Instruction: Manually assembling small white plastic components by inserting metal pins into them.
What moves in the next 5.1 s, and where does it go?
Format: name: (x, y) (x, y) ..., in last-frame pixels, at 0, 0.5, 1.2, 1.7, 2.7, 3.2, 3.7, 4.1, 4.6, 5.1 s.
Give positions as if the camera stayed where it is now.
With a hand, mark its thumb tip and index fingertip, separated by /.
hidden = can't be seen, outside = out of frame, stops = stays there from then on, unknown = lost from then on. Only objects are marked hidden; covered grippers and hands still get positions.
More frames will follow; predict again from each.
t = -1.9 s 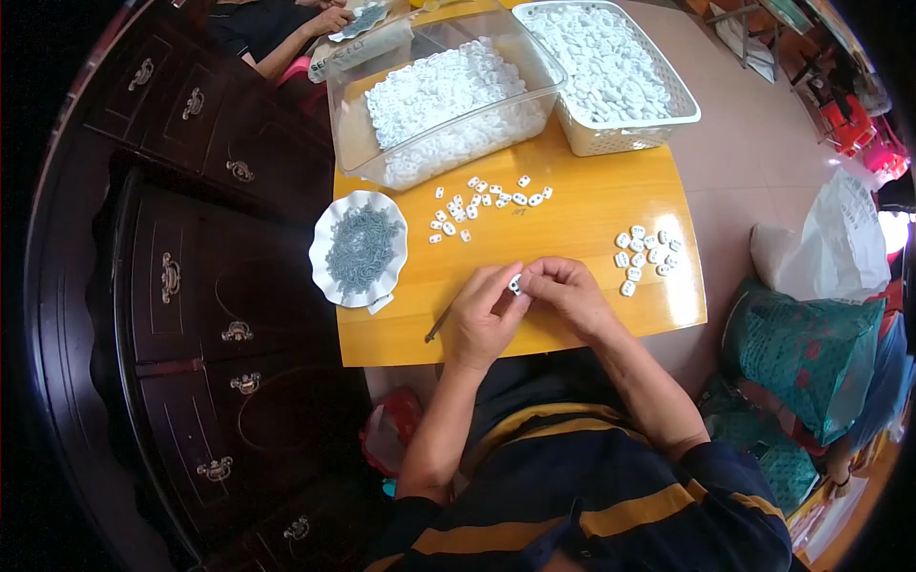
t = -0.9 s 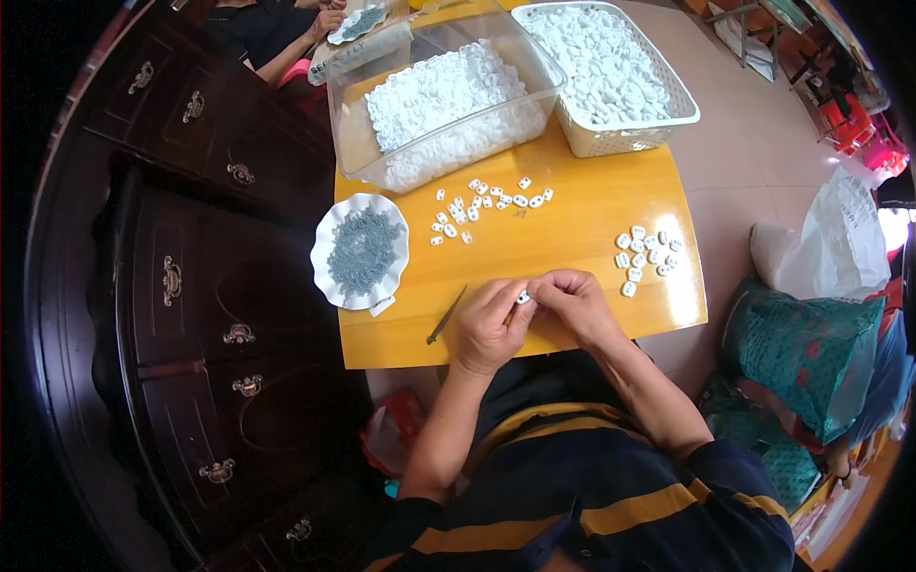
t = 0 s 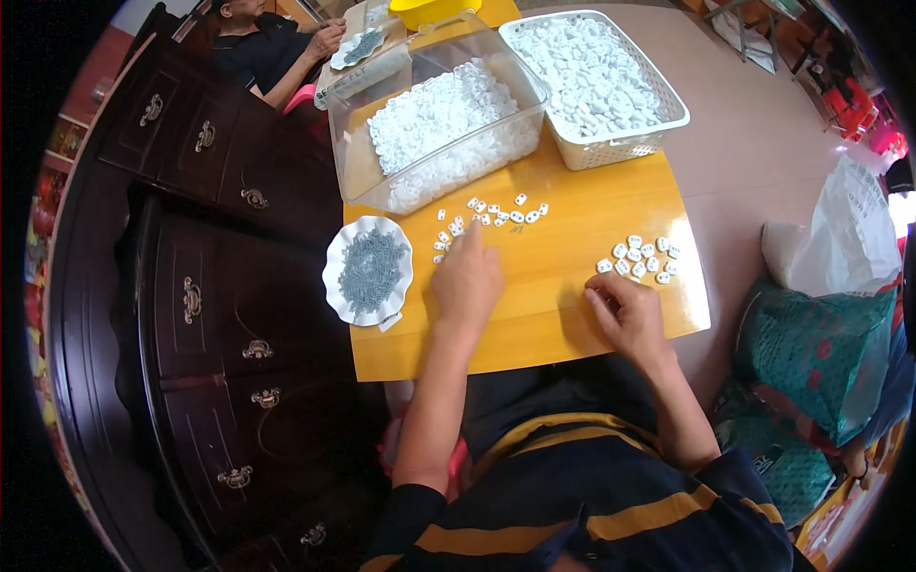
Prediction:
white oval plastic shell: (494, 246) (519, 260) (541, 249) (580, 291) (574, 301) (572, 301) (571, 302) (571, 303) (565, 305) (495, 256)
left hand: (489, 253)/(477, 224) (524, 278)/(517, 257) (539, 258)/(532, 240) (573, 295)/(573, 285) (505, 231)/(503, 228) (504, 233)/(499, 235) (503, 238)/(496, 241) (500, 292)/(500, 282) (485, 291)/(486, 278) (472, 289)/(470, 274)
right hand: (595, 290)/(596, 285) (567, 312)/(569, 309) (571, 309)/(572, 309) (587, 288)/(581, 288) (577, 302)/(572, 300) (574, 304)/(570, 297) (574, 303)/(570, 298) (574, 304)/(570, 298) (568, 309)/(565, 303) (497, 258)/(490, 254)

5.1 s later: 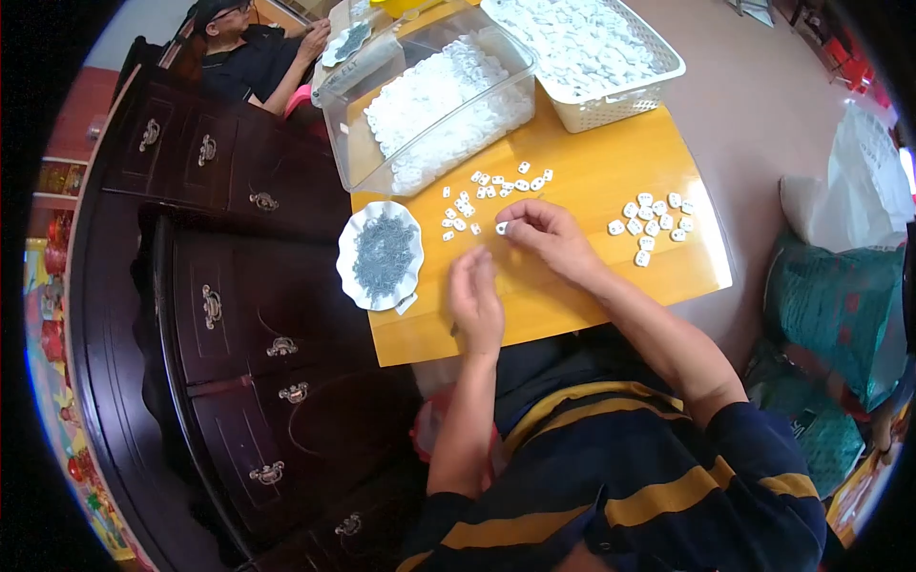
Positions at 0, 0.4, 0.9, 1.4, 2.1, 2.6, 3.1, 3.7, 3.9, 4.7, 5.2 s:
white oval plastic shell: (502, 227) (587, 254) (589, 261) (584, 268) hidden hidden (592, 261) stops
small white plastic insert: (475, 229) (475, 229) (475, 229) (475, 229) (476, 228) (512, 261) hidden hidden hidden hidden hidden
left hand: (483, 262)/(480, 248) (503, 292)/(507, 279) (502, 290)/(500, 284) (510, 279)/(509, 278) (473, 254)/(472, 229) (491, 288)/(485, 263) (492, 267)/(494, 234) (492, 246)/(502, 223) (479, 263)/(486, 243) (462, 301)/(465, 279) (499, 302)/(501, 296)
right hand: (505, 228)/(499, 226) (592, 255)/(584, 250) (596, 261)/(587, 255) (590, 270)/(580, 262) (592, 276)/(588, 266) (554, 283)/(549, 266) (519, 265)/(526, 260) (537, 295)/(543, 291) (537, 296)/(542, 291) (549, 296)/(546, 291) (541, 299)/(550, 292)

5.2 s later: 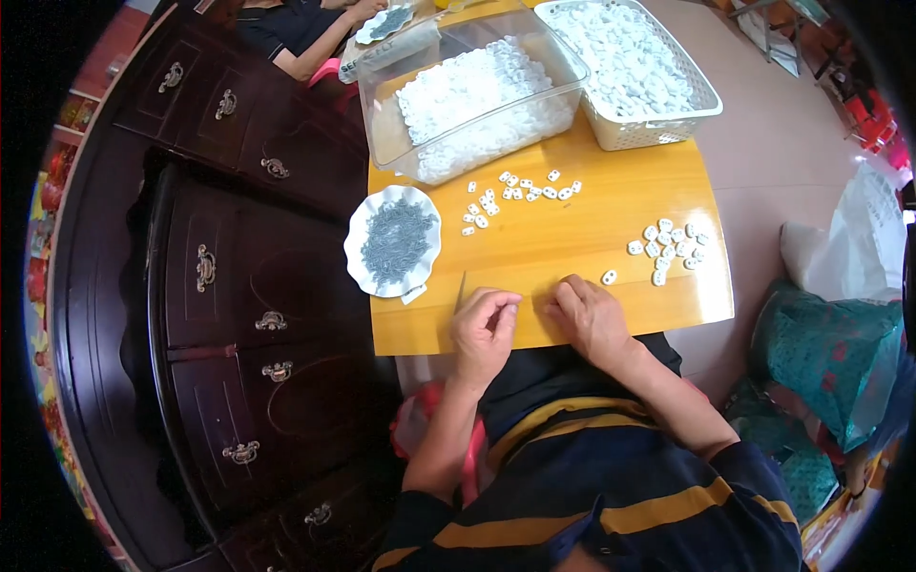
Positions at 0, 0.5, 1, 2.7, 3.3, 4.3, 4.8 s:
white oval plastic shell: (610, 277) (610, 277) (610, 277) (610, 277) (610, 279) (603, 297) (629, 299)
small white plastic insert: hidden (563, 309) (560, 309) (638, 300) stops
tiny metal spring pin: (521, 297) (547, 300) (557, 308) (635, 296) (632, 293) stops
left hand: (511, 305)/(514, 299) (541, 304)/(545, 295) (552, 308)/(553, 295) (596, 287)/(594, 267) (606, 288)/(604, 279) (600, 294)/(606, 290) (621, 303)/(626, 294)
right hand: (551, 308)/(562, 301) (569, 308)/(567, 301) (568, 306)/(572, 301) (646, 298)/(648, 294) stops

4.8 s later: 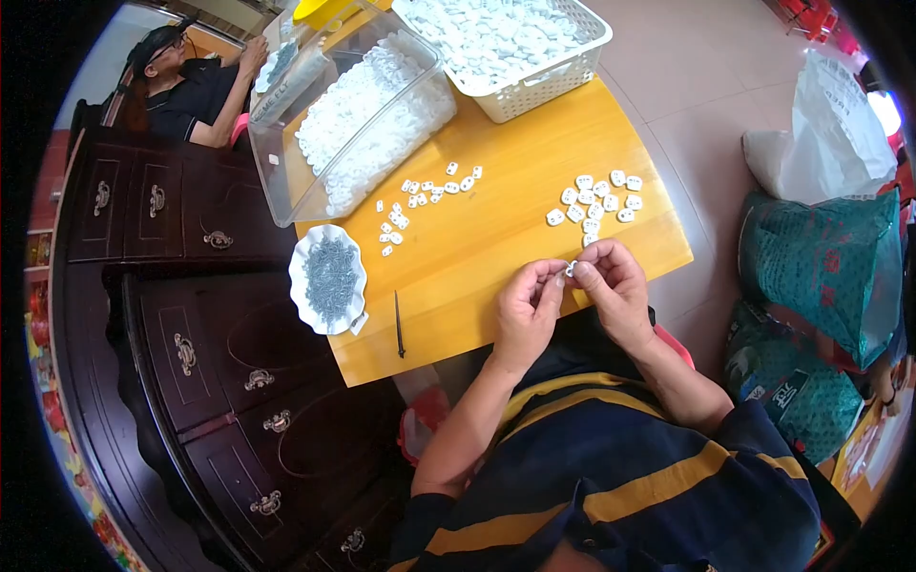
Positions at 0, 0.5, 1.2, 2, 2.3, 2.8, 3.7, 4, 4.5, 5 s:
white oval plastic shell: (563, 275) (544, 269) (546, 270) (546, 270) (546, 271) (555, 275) (548, 277) stops
small white plastic insert: (571, 269) (568, 272) (560, 281) (560, 280) (560, 280) (560, 279) (550, 278) stops
left hand: (559, 279)/(562, 267) (548, 280)/(544, 258) (545, 281)/(545, 259) (545, 279)/(542, 256) (546, 280)/(545, 259) (550, 284)/(552, 267) (550, 284)/(548, 256) stops
right hand: (577, 266)/(579, 262) (575, 270)/(577, 265) (565, 280)/(567, 276) (565, 279)/(567, 274) (565, 278)/(567, 273) (563, 277)/(566, 273) (557, 266)/(551, 270) stops

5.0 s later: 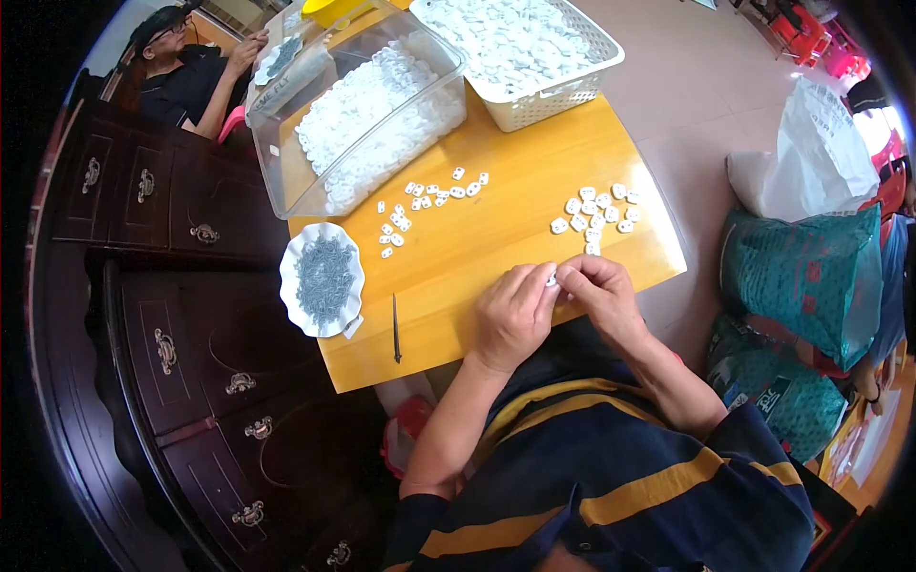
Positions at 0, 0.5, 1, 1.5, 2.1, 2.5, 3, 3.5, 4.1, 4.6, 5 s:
white oval plastic shell: (551, 282) (556, 259) (571, 250) hidden hidden hidden (571, 238) stops
small white plastic insert: (554, 282) (559, 259) hidden hidden hidden hidden hidden hidden hidden hidden hidden
small white plastic insert: (484, 179) (484, 179) (484, 179) (484, 179) (483, 174) (488, 208) (494, 260) stops
left hand: (552, 284)/(551, 264) (519, 263)/(508, 227) (489, 230)/(478, 200) (493, 235)/(489, 219) (488, 247)/(485, 246) (471, 256)/(471, 251) (468, 263)/(471, 256) (480, 265)/(472, 254) (483, 267)/(475, 254) (485, 267)/(482, 255) (484, 271)/(477, 242)
right hand: (561, 271)/(555, 282) (568, 254)/(563, 267) (580, 244)/(589, 249) (543, 202)/(547, 200) (486, 178)/(493, 171) (495, 202)/(505, 192) (501, 255)/(496, 247) (500, 257)/(504, 250) (501, 260)/(506, 253) stops

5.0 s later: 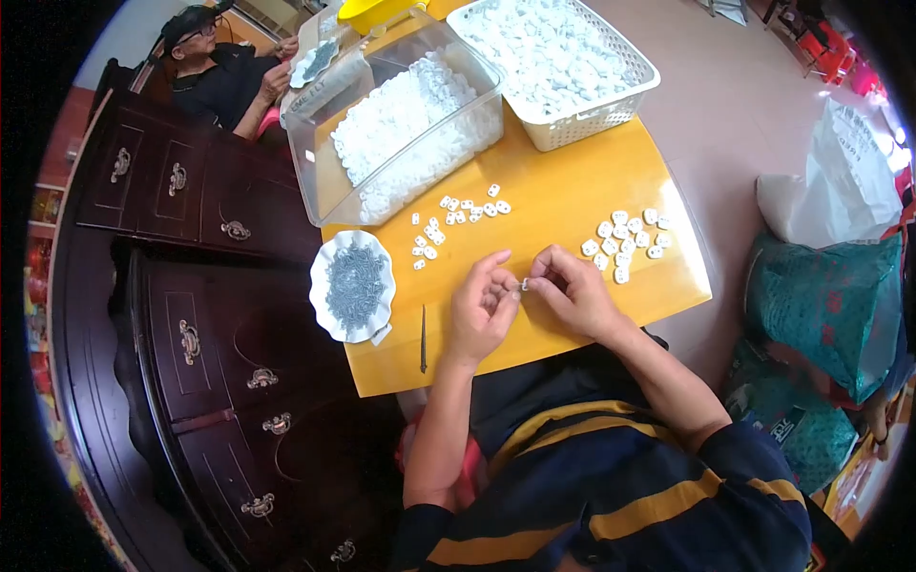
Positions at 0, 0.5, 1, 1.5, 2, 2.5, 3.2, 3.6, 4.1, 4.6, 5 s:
white oval plastic shell: (502, 207) (502, 207) (506, 200) (483, 271) (507, 278) (516, 280) (519, 280) stops
left hand: (513, 288)/(509, 259) (496, 223)/(496, 203) (501, 206)/(498, 201) (476, 269)/(477, 258) (509, 284)/(502, 264) (515, 289)/(514, 266) (516, 290)/(518, 267) (523, 289)/(528, 269) (531, 290)/(531, 269) (536, 297)/(530, 271) (534, 287)/(524, 260)

